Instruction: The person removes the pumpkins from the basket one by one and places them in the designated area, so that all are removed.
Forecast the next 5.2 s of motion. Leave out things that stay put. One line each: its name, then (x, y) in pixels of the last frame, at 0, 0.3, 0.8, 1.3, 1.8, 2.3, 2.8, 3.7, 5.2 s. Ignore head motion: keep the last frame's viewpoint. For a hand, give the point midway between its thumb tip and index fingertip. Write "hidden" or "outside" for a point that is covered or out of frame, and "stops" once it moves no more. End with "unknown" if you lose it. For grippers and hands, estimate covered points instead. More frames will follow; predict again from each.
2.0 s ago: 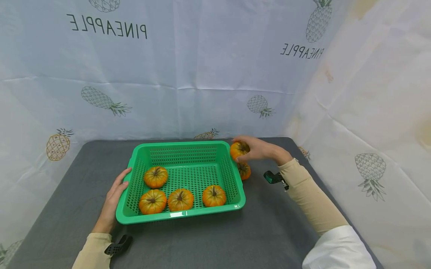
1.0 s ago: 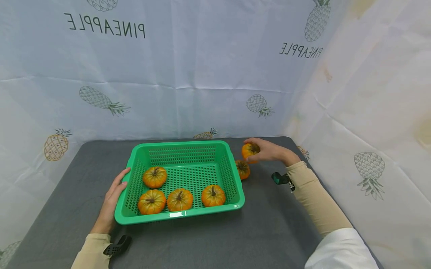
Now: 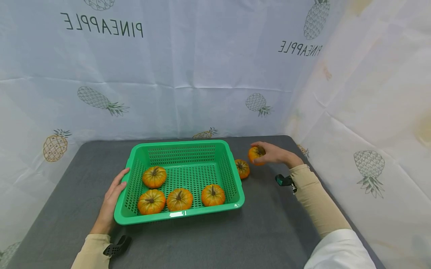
small orange pumpkin: (257, 155) (259, 157) (260, 158) (260, 161) (260, 163) stops
right hand: (253, 154) (254, 155) (255, 156) (255, 159) (255, 161) (254, 162) (254, 163) (254, 162) (236, 146)

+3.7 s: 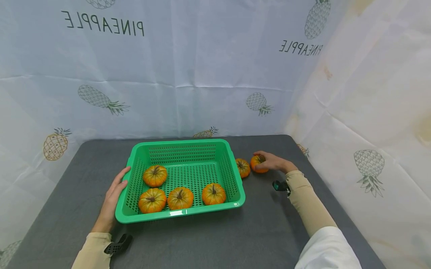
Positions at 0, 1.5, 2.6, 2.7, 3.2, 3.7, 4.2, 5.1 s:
right hand: (255, 162) (237, 145) (200, 168) (198, 171) (200, 179) (204, 187) (203, 193) (203, 195)

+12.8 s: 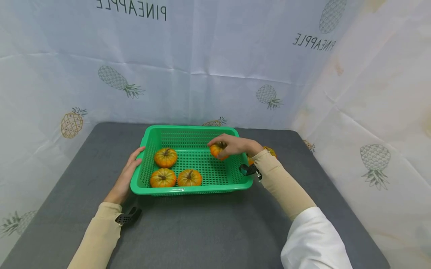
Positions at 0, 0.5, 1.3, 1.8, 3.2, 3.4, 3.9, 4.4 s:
small orange pumpkin: (220, 150) (226, 142) (241, 135) (247, 133) (266, 123) (268, 122) (273, 121) (278, 123)
right hand: (212, 153) (218, 144) (234, 135) (245, 130) (265, 118) (267, 117) (271, 115) (276, 118)

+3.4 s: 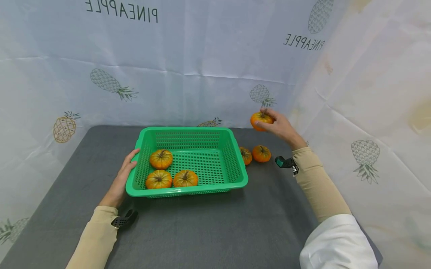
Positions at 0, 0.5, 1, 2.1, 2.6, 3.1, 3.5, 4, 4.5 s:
small orange pumpkin: (261, 121) (266, 120) (271, 121) (281, 131) (283, 136) (283, 140) (283, 144) (282, 147) (281, 150)
right hand: (260, 116) (264, 114) (269, 117) (281, 126) (283, 131) (282, 135) (283, 139) (283, 142) (282, 145)

